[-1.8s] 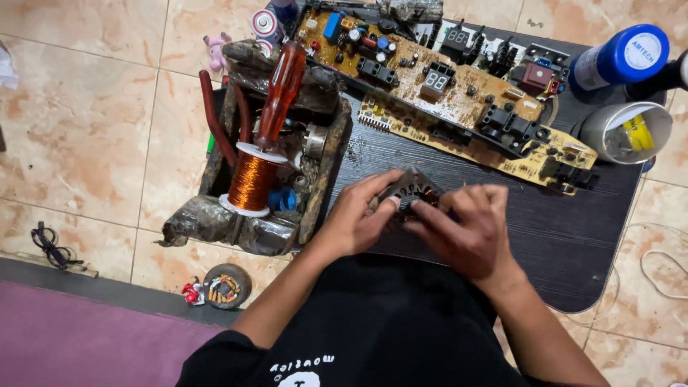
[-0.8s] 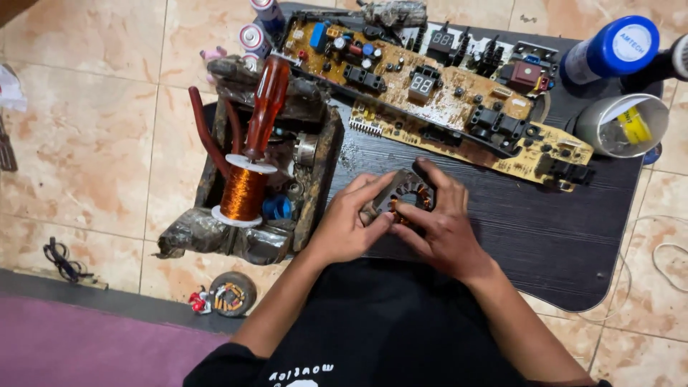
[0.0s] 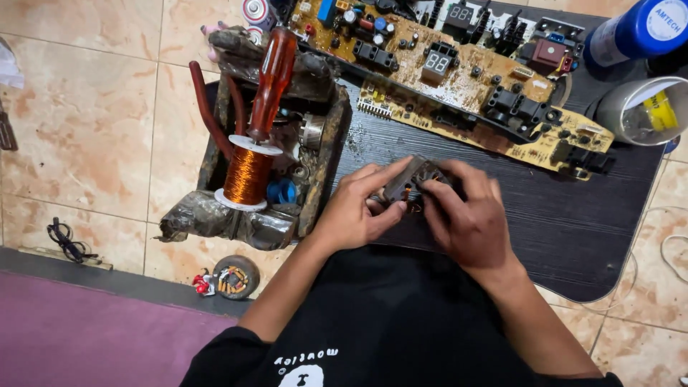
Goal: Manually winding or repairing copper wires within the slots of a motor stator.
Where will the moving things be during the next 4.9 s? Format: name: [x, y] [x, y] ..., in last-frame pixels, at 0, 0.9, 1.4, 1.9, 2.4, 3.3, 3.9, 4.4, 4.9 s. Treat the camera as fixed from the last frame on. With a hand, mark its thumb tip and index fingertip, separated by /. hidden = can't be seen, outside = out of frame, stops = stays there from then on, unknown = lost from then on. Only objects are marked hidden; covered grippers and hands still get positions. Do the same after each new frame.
grey motor stator with copper windings: [417, 187] [410, 182] [403, 180] [396, 186] [408, 182] [415, 184] [411, 184] stops
left hand: [402, 210]/[408, 164] [398, 208]/[404, 160] [395, 202]/[396, 157] [394, 194]/[399, 163] [388, 181]/[397, 158] [391, 188]/[402, 161] stops
right hand: [426, 193]/[427, 184] [404, 203]/[402, 200] [399, 178]/[400, 171] [389, 178]/[389, 173] [405, 199]/[404, 186] [388, 223]/[404, 188] [417, 203]/[418, 180] [412, 197]/[406, 194] [411, 191]/[407, 188]

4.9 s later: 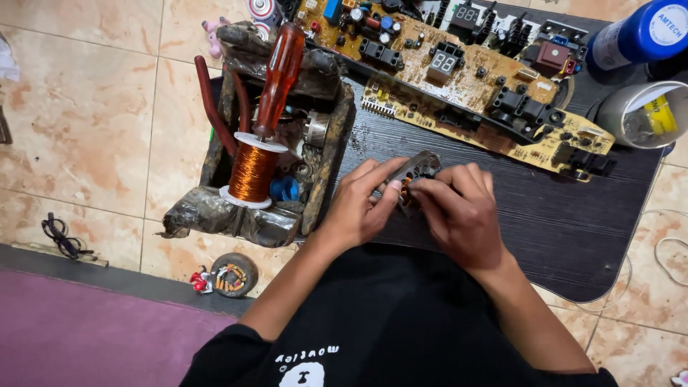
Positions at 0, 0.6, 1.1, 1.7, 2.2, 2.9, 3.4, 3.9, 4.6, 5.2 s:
left hand: [398, 184]/[407, 162] [396, 184]/[404, 160] [400, 189]/[404, 163] [396, 199]/[404, 170] [395, 187]/[404, 164] [396, 196]/[402, 161] [402, 190]/[405, 153] stops
right hand: [417, 188]/[414, 186] [407, 185]/[403, 182] [404, 176]/[400, 173] [406, 178]/[404, 177] [420, 195]/[415, 192] [397, 206]/[409, 188] [401, 208]/[410, 183] [429, 196]/[428, 188] [419, 201]/[411, 195] [414, 202]/[408, 193]

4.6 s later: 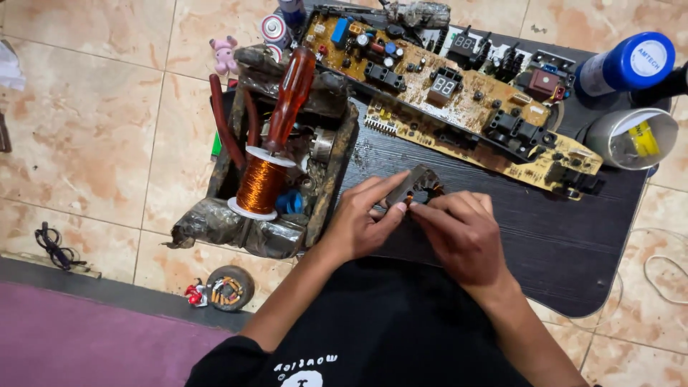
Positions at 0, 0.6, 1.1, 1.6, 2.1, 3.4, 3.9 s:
grey motor stator with copper windings: [415, 192] [414, 194] [413, 194] [412, 198] [410, 197] [414, 202] [416, 210]
right hand: [420, 215]/[413, 210] [416, 216]/[410, 208] [403, 222]/[396, 217] [421, 207]/[421, 199] [420, 197]/[415, 193] [425, 189]/[426, 187] [419, 196]/[418, 188]

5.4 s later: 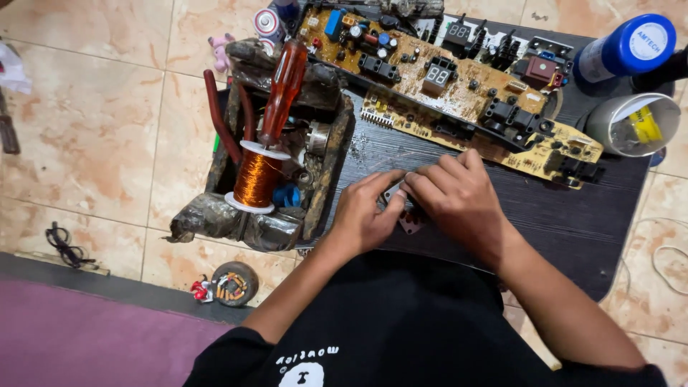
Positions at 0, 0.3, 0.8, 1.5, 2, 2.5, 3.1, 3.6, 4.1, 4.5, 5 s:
grey motor stator with copper windings: [410, 203] [425, 190] stops
left hand: [401, 191]/[406, 172] [405, 187]/[411, 170] [409, 181]/[414, 159] [410, 195]/[417, 163] [411, 194]/[417, 166] [412, 189]/[418, 165] [412, 207]/[414, 169] [407, 202]/[416, 164] [409, 201]/[417, 165] stops
right hand: [403, 181]/[411, 178] [437, 192]/[434, 183] [424, 211]/[435, 182] [407, 213]/[426, 188] [430, 207]/[434, 200] [429, 202]/[423, 194] [433, 200]/[431, 191] [428, 198]/[427, 192] [435, 194]/[432, 189] [438, 190]/[431, 187] [430, 194]/[424, 192]

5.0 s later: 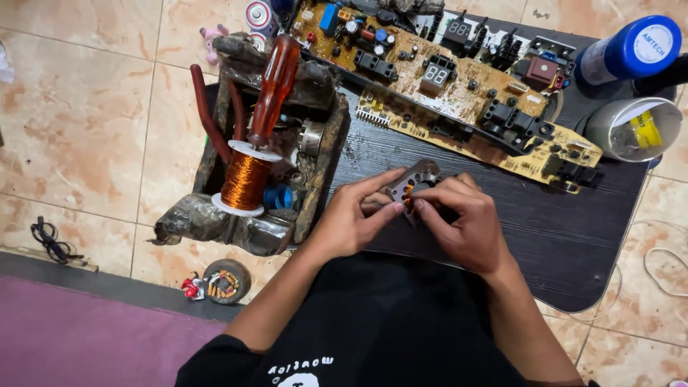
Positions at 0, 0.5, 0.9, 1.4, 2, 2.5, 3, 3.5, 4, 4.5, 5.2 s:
grey motor stator with copper windings: [416, 191] [416, 191] [419, 188] [417, 182] [416, 182] [415, 181] [410, 192] [418, 209] [429, 206] [423, 192] [424, 191]
left hand: [401, 208]/[403, 170] [399, 207]/[403, 171] [393, 198]/[399, 164] [399, 200]/[401, 164] [398, 201]/[398, 167] [396, 203]/[398, 167] [401, 214]/[394, 173] [406, 213]/[409, 176] [410, 192]/[419, 176] [398, 181]/[407, 164] [395, 186]/[401, 162]
right hand: [417, 200]/[412, 197] [419, 202]/[418, 194] [418, 201]/[419, 195] [417, 194]/[415, 190] [411, 201]/[410, 193] [403, 206]/[400, 198] [411, 178]/[408, 172] [405, 191]/[402, 188] [424, 185]/[429, 181] [414, 211]/[418, 192] [388, 214]/[414, 196]

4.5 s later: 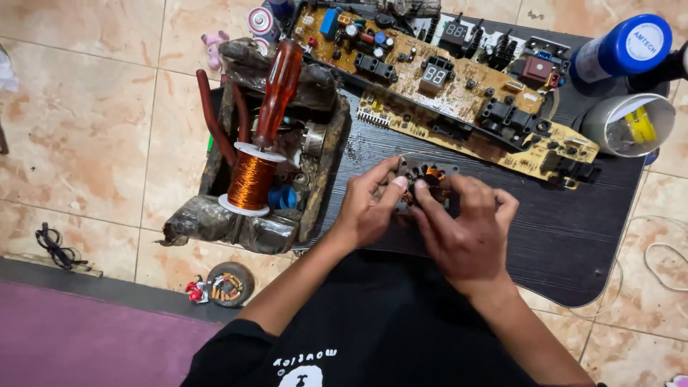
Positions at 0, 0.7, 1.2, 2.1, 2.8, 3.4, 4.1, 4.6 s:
left hand: [402, 178]/[410, 161] [398, 183]/[404, 160] [413, 187]/[418, 158] [403, 180]/[412, 157] [409, 189]/[420, 171] [414, 194]/[420, 177] [404, 179]/[408, 164] [401, 178]/[412, 158]
right hand: [418, 206]/[421, 188] [392, 211]/[417, 192] [398, 211]/[421, 192] [423, 192]/[440, 195] [436, 199]/[442, 198] [418, 215]/[422, 211] [424, 214]/[424, 207] [423, 197]/[426, 193]

